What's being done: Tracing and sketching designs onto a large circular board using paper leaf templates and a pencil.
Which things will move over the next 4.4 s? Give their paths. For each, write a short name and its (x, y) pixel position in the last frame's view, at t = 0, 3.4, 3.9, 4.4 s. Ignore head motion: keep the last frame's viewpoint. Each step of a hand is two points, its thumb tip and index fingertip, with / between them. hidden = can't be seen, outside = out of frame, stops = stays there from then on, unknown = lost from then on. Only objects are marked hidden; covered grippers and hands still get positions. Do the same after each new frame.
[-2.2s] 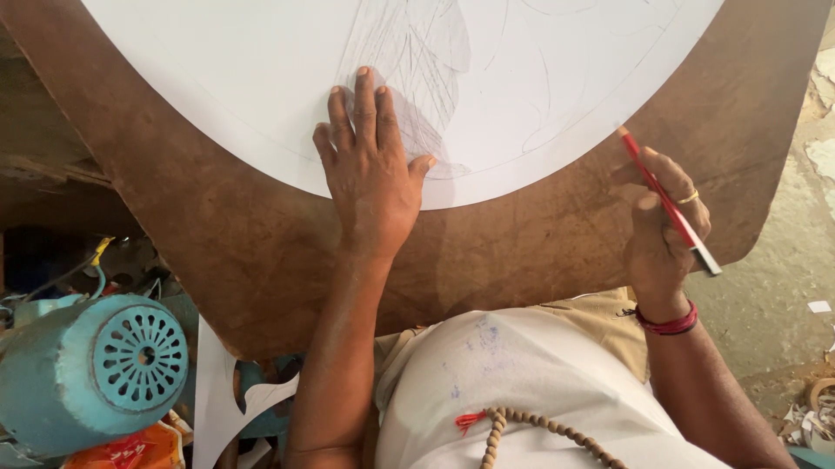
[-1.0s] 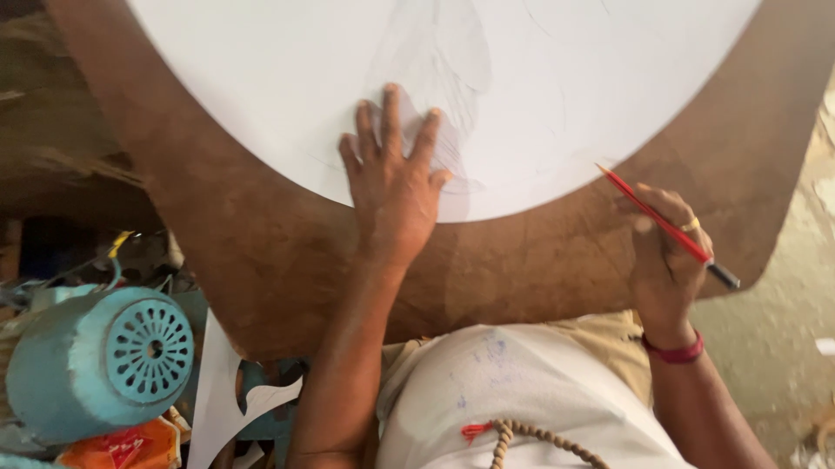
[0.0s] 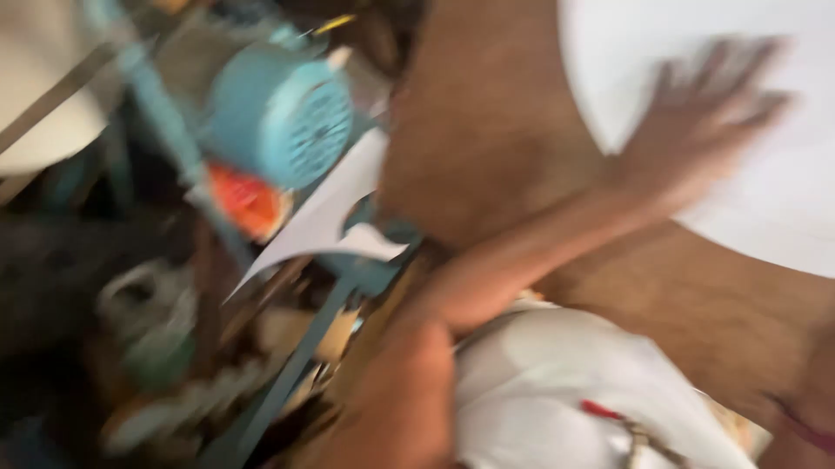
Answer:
white paper offcut with curved cutouts: (324, 219) (334, 204) (324, 217) (349, 145)
left hand: (724, 155)/(780, 95) (353, 207)/(319, 172) (330, 236)/(299, 204) (372, 195)/(367, 133)

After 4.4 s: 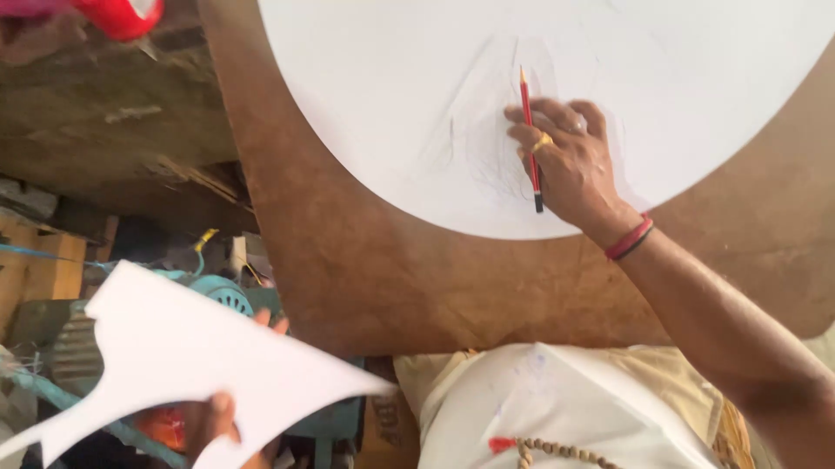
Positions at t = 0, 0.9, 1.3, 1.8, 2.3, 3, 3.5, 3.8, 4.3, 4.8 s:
red pencil with black end: (530, 139) (527, 149) (526, 146) (520, 109) (523, 121) (529, 124) (532, 141) (530, 140) (531, 158) (677, 177)
white paper offcut with curved cutouts: (196, 352) (476, 170) (300, 109) (507, 209) (536, 209) (527, 213) (436, 185) (421, 162) (470, 169) (477, 173)
left hand: (235, 380)/(227, 319) (470, 165)/(478, 164) (264, 132)/(268, 126) (481, 222)/(492, 221) (527, 218)/(535, 208) (513, 219)/(522, 210) (422, 197)/(393, 145) (403, 173)/(341, 123) (502, 208)/(462, 148) (515, 208)/(461, 145)
right hand: (525, 148)/(514, 134) (527, 155)/(517, 137) (524, 152)/(515, 144) (523, 161)/(512, 136) (520, 171)/(515, 141) (527, 171)/(517, 143) (526, 164)/(512, 140) (523, 163)/(514, 146) (522, 156)/(513, 146) (605, 169)/(610, 159)

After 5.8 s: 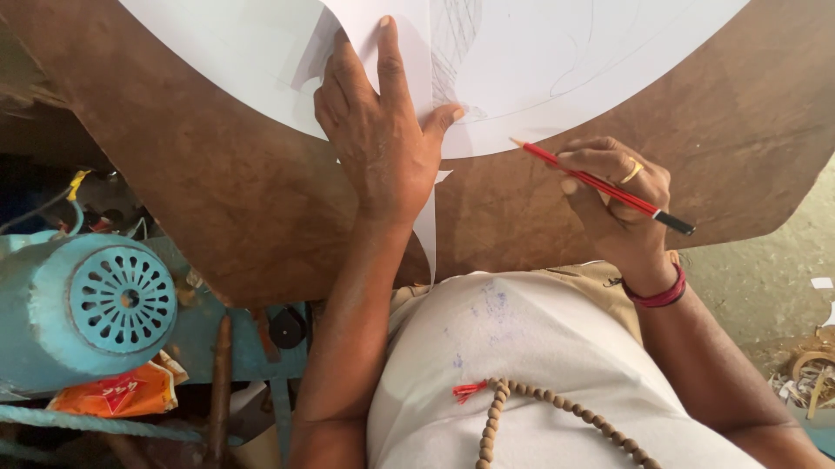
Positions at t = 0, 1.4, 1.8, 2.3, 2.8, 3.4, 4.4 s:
red pencil with black end: (603, 186) (589, 149) (517, 179) (495, 179) (495, 184) (496, 181) (637, 165)
white paper offcut with curved cutouts: (415, 72) (415, 85) (417, 69) (391, 38) (461, 95) (466, 95) (463, 106)
left hand: (462, 111)/(384, 23) (462, 107)/(378, 26) (464, 110)/(384, 25) (425, 93)/(371, 27) (428, 73)/(465, 68) (462, 94)/(471, 63) (457, 107)/(478, 68)
right hand: (559, 175)/(563, 164) (550, 140)/(549, 132) (492, 183)/(500, 167) (488, 193)/(494, 181) (482, 199)/(492, 181) (480, 195)/(491, 179) (592, 142)/(588, 125)

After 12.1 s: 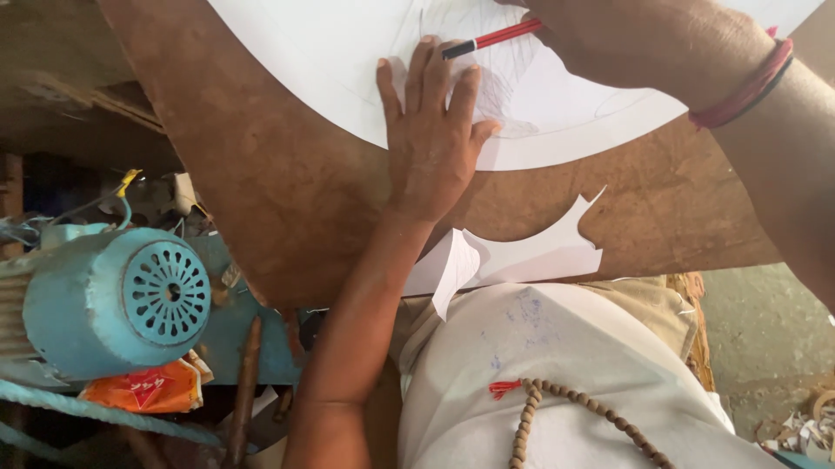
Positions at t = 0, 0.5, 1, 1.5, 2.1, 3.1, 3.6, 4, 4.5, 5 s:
red pencil with black end: (509, 33) (510, 57) (506, 60) outside outside outside (589, 9) (593, 31) (588, 12) outside
left hand: (498, 125)/(473, 66) (492, 141)/(477, 51) (496, 147)/(482, 54) (495, 146)/(481, 50) (497, 146)/(482, 52) (488, 145)/(473, 57) (494, 143)/(482, 53) unknown
right hand: (540, 19)/(548, 15) (531, 41)/(503, 12) (521, 49)/(493, 10) outside/(623, 10) outside outside (567, 1)/outside (572, 26)/outside (567, 8)/outside outside

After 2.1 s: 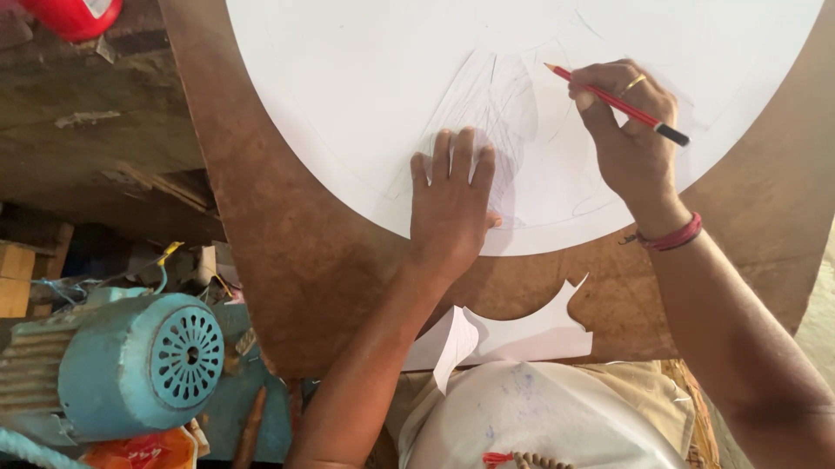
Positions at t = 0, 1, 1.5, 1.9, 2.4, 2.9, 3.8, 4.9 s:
red pencil with black end: (616, 104) (565, 107) (569, 123) (574, 137) (569, 124) (552, 114) outside (528, 46)
right hand: (579, 94)/(581, 93) (546, 108)/(540, 92) (552, 116)/(551, 100) (557, 133)/(553, 113) (553, 120)/(549, 99) (536, 110)/(534, 88) (527, 16)/(522, 18) (516, 50)/(509, 44)

